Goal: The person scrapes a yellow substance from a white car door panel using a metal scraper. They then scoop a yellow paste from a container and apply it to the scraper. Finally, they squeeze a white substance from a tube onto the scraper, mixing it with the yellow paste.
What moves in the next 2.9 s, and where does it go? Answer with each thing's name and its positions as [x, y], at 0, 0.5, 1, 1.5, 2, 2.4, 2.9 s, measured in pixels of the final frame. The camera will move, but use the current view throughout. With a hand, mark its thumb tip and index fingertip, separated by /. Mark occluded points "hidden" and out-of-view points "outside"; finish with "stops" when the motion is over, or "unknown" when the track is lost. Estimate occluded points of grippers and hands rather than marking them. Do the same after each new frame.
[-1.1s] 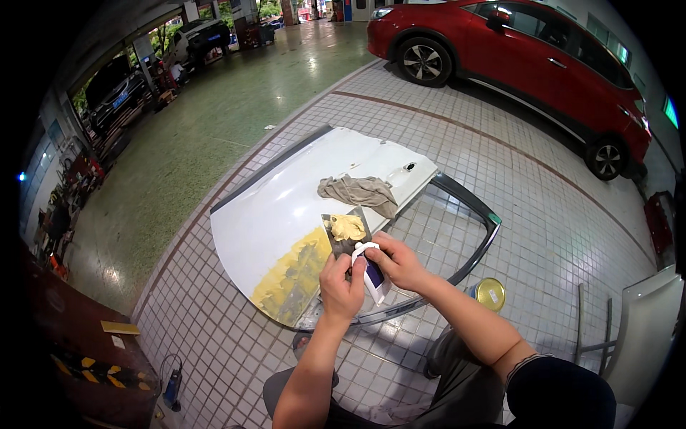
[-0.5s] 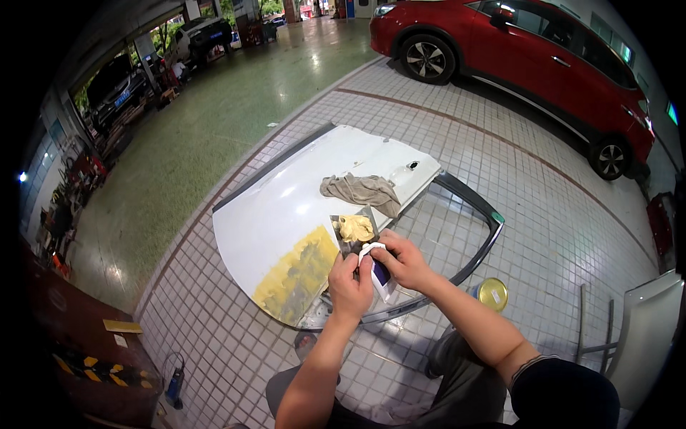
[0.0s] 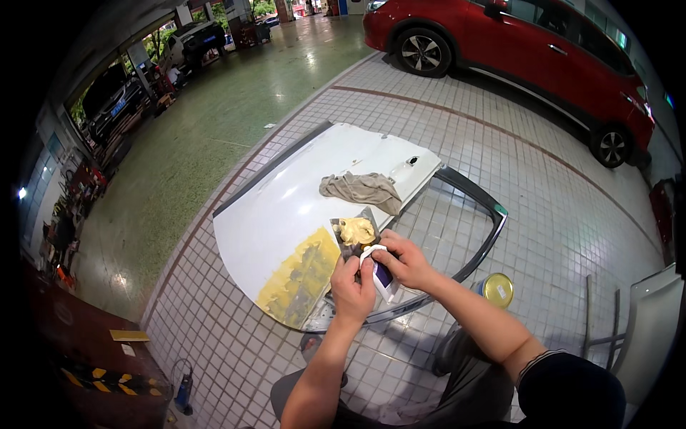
white and purple hardener tube: [382, 275] [387, 285] [391, 284] [407, 262] [503, 283] [500, 288] [502, 281]
left hand: [370, 260]/[364, 272] [351, 262]/[357, 277] [356, 264]/[360, 279] [344, 260]/[351, 276] [350, 257]/[344, 256] [357, 254]/[350, 244] [347, 248]/[347, 241]
right hand: [375, 257]/[377, 259] [382, 267]/[379, 266] [383, 268]/[380, 266] [401, 236]/[397, 237] [508, 273]/[510, 272] [502, 284]/[506, 278] [441, 245]/[429, 242]

